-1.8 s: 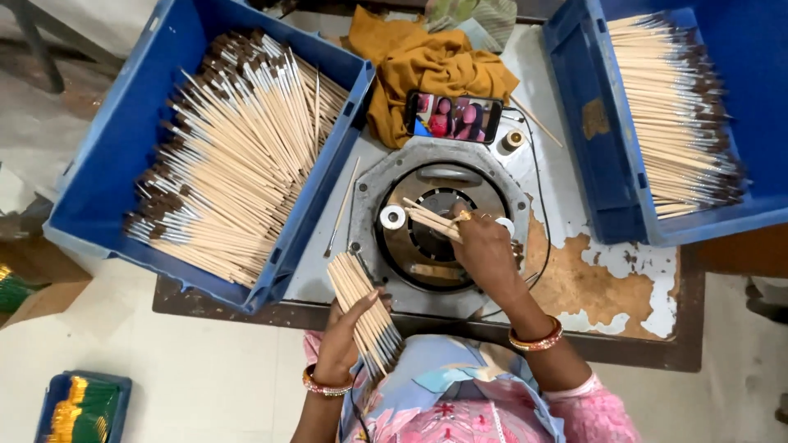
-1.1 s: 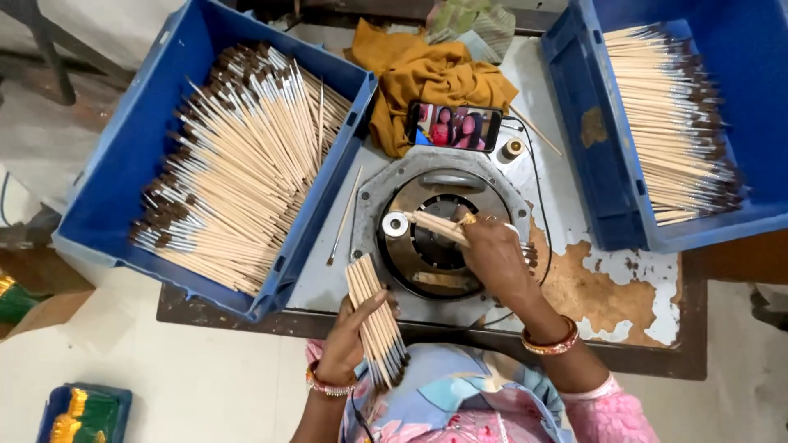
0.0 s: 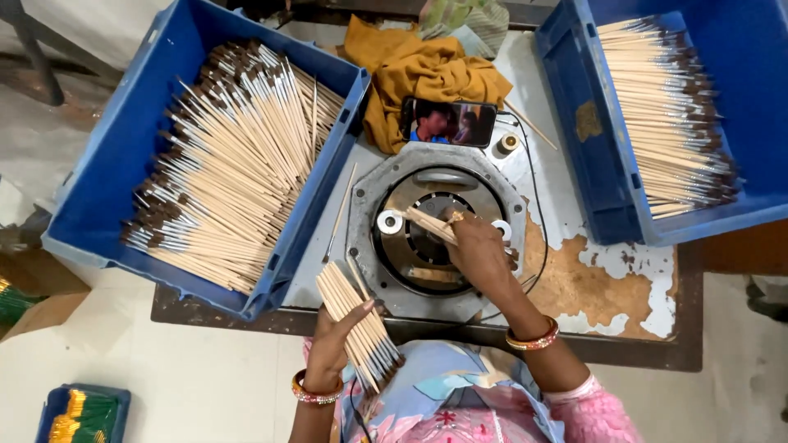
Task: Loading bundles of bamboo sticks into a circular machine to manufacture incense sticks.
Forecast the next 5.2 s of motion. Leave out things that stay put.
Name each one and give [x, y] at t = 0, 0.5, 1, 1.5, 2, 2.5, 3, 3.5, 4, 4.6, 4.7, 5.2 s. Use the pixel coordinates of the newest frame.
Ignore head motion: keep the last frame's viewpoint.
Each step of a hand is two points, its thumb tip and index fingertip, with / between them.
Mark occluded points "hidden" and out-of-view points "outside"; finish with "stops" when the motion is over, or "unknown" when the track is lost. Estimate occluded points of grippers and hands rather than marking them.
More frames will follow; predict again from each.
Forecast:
large bundle of wooden brush sticks: [357, 325] [368, 312] [371, 316] [372, 315] [373, 305] [379, 306] [370, 292] [362, 286] [243, 120] [230, 188] [219, 185] [207, 182]
small bunch of wooden brush sticks: [446, 231] [466, 231] [433, 259] [453, 237] [454, 255] [449, 262] [486, 298] [669, 169] hidden hidden hidden hidden
left hand: [367, 306]/[364, 296] [380, 290]/[381, 286] [392, 310]/[385, 294] [383, 299]/[377, 283] [395, 306]/[389, 289] [404, 310]/[397, 290] [364, 270]/[371, 277] [380, 276]/[370, 261] [243, 147]/[220, 111] [223, 183]/[235, 156] [245, 198]/[247, 184] [237, 197]/[231, 163]
right hand: [449, 237]/[451, 221] [466, 244]/[468, 223] [432, 263]/[435, 247] [456, 240]/[457, 215] [427, 265]/[437, 266] [422, 271]/[433, 276] [468, 315]/[465, 302] [650, 185]/[653, 160] [657, 169]/[668, 155] [660, 169]/[660, 167] [660, 162]/[661, 162] [657, 157]/[662, 156]

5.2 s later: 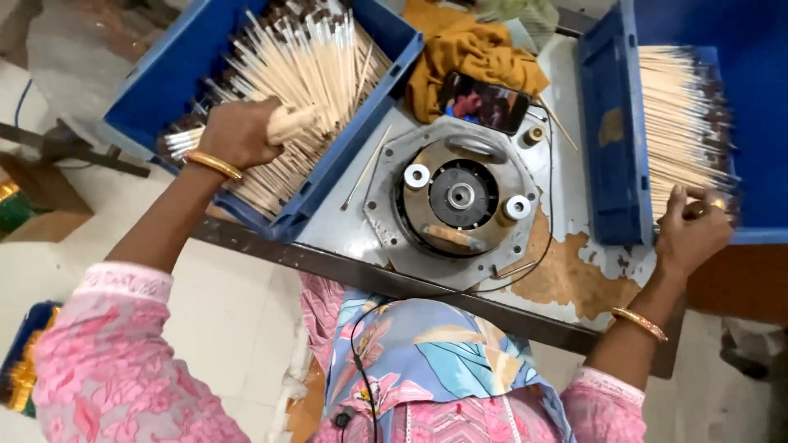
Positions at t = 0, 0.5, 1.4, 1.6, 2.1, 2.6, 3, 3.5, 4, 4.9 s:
large bundle of wooden brush sticks: [252, 130] [231, 129] [378, 256] [371, 266] [358, 222] [339, 247] [368, 282] [369, 274] [378, 281] [380, 274]
small bunch of wooden brush sticks: hidden hidden hidden hidden hidden hidden hidden [557, 205] [480, 201] [500, 188]
single bare wooden stick: hidden hidden hidden hidden hidden [372, 234] [385, 162] stops
left hand: [277, 152]/[280, 117] [262, 138]/[242, 117] [393, 232]/[391, 209] [386, 241]/[381, 219] [352, 199]/[347, 198] [337, 219]/[332, 212] [379, 264]/[372, 239] [372, 242]/[373, 237] [390, 262]/[383, 248] [397, 257]/[389, 235]
right hand: [683, 200]/[687, 200] [689, 211]/[690, 215] [376, 168]/[372, 145] [353, 199]/[348, 177] [385, 283]/[388, 270] [415, 284]/[417, 283] [395, 232]/[397, 219] [583, 197]/[569, 202] [475, 199]/[471, 198] [474, 207]/[468, 205]

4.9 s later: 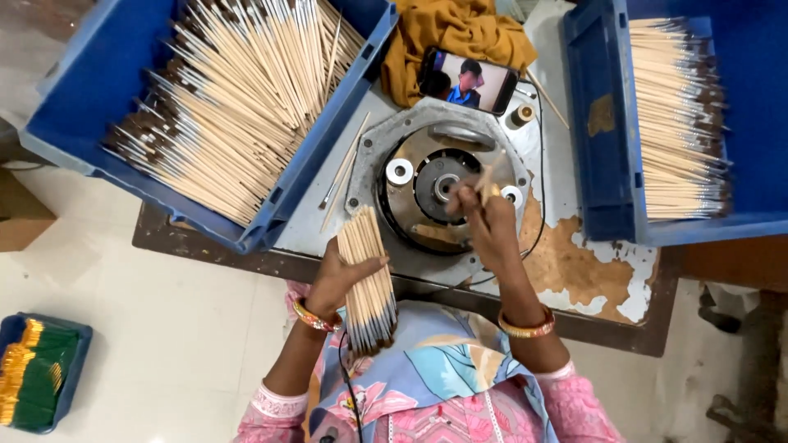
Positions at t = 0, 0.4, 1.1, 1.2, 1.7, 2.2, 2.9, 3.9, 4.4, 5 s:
small bunch of wooden brush sticks: [488, 182] [469, 191] [447, 231] [495, 192] [476, 207] [460, 195] [461, 187] [453, 197] [464, 221] [445, 219]
left hand: [383, 261]/[374, 236] [375, 251]/[375, 237] [399, 262]/[392, 227] [386, 251]/[377, 234] [383, 267]/[372, 244] [377, 267]/[373, 249] [380, 260]/[370, 240] [363, 257]/[363, 244] [394, 264]/[388, 242] [392, 278]/[383, 253]
right hand: [461, 204]/[455, 201] [483, 211]/[484, 204] [451, 247]/[451, 239] [481, 209]/[478, 199] [446, 217]/[442, 202] [472, 205]/[472, 186] [480, 200]/[479, 184] [466, 205]/[467, 187] [462, 236]/[465, 225] [440, 234]/[439, 214]

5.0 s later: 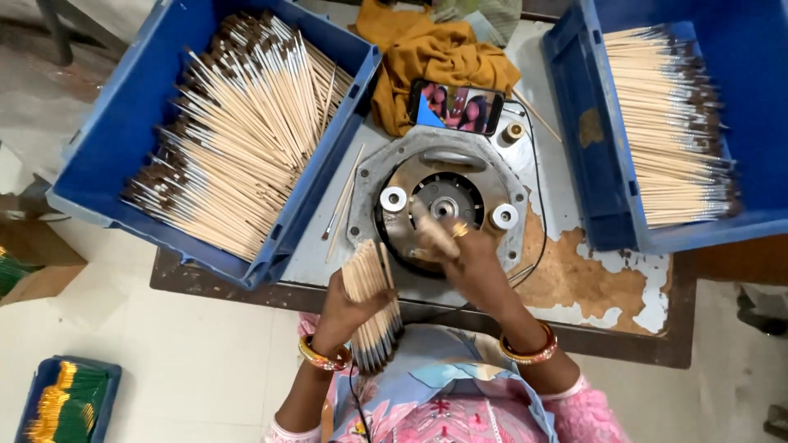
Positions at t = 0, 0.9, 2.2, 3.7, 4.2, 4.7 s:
small bunch of wooden brush sticks: [437, 234] [404, 275] [442, 209] [460, 237] hidden hidden
left hand: [391, 295]/[382, 271] [403, 297]/[398, 264] [370, 288]/[369, 272] unknown
right hand: [434, 249]/[430, 229] [421, 284]/[425, 271] [461, 221]/[454, 201] [468, 245]/[471, 235] unknown

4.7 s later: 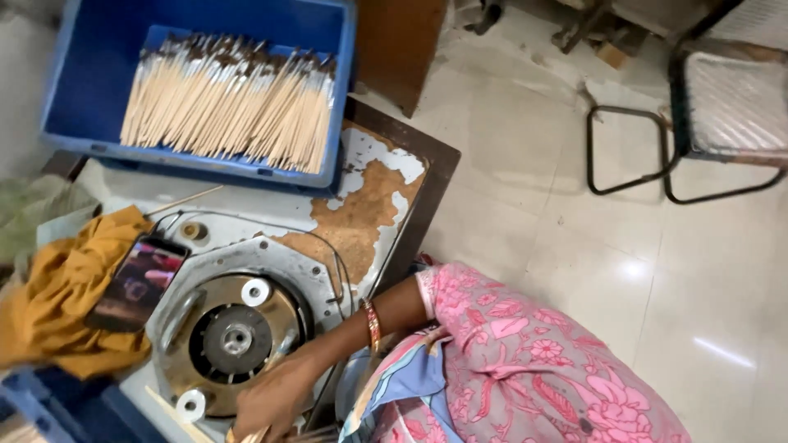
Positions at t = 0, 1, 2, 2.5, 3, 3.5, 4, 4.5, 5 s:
small bunch of wooden brush sticks: hidden [235, 317] [230, 393] [232, 336] [246, 350] [235, 331] [242, 331] [237, 336] [260, 365]
left hand: [283, 432]/[273, 418] [245, 434]/[240, 423] [257, 428]/[235, 417] [250, 439]/[244, 427] [266, 425]/[246, 413] [260, 438]/[245, 424] [258, 431]/[247, 417] [252, 441]/[235, 425] [275, 439]/[256, 409]
right hand: [271, 442]/[255, 431] [249, 317]/[249, 312] [228, 382]/[205, 373] [245, 334]/[234, 324] [257, 382]/[249, 371] [249, 339]/[239, 334] [262, 319]/[240, 312] [241, 356]/[239, 348] [254, 395]/[268, 382]

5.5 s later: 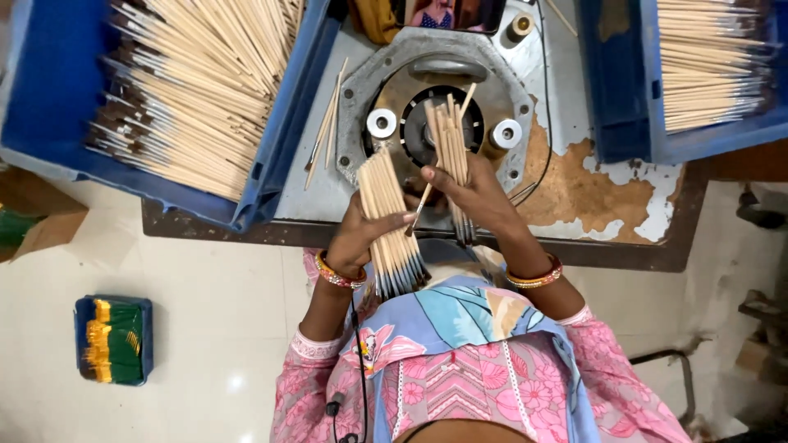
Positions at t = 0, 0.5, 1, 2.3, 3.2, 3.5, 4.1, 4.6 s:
large bundle of wooden brush sticks: [390, 223] [365, 207] [409, 202] [362, 196] [358, 215] stops
small bunch of wooden brush sticks: [452, 166] [740, 31] hidden hidden hidden hidden hidden hidden
small bunch of wooden brush sticks: hidden hidden [449, 182] [479, 107] [455, 114] [471, 111] [465, 101] [476, 113]
left hand: [409, 219]/[403, 188] [364, 182]/[363, 172] [433, 206]/[418, 171] [377, 178]/[371, 169] [361, 178]/[361, 166] [367, 194]/[360, 179] [362, 181]/[360, 165] [372, 198]/[369, 180]
right hand: [426, 171]/[430, 173] [734, 47]/[754, 34] [453, 188]/[463, 169] [487, 106]/[492, 108] [473, 125]/[472, 122] [458, 121]/[450, 114] [480, 119]/[483, 91] [476, 132]/[483, 134]

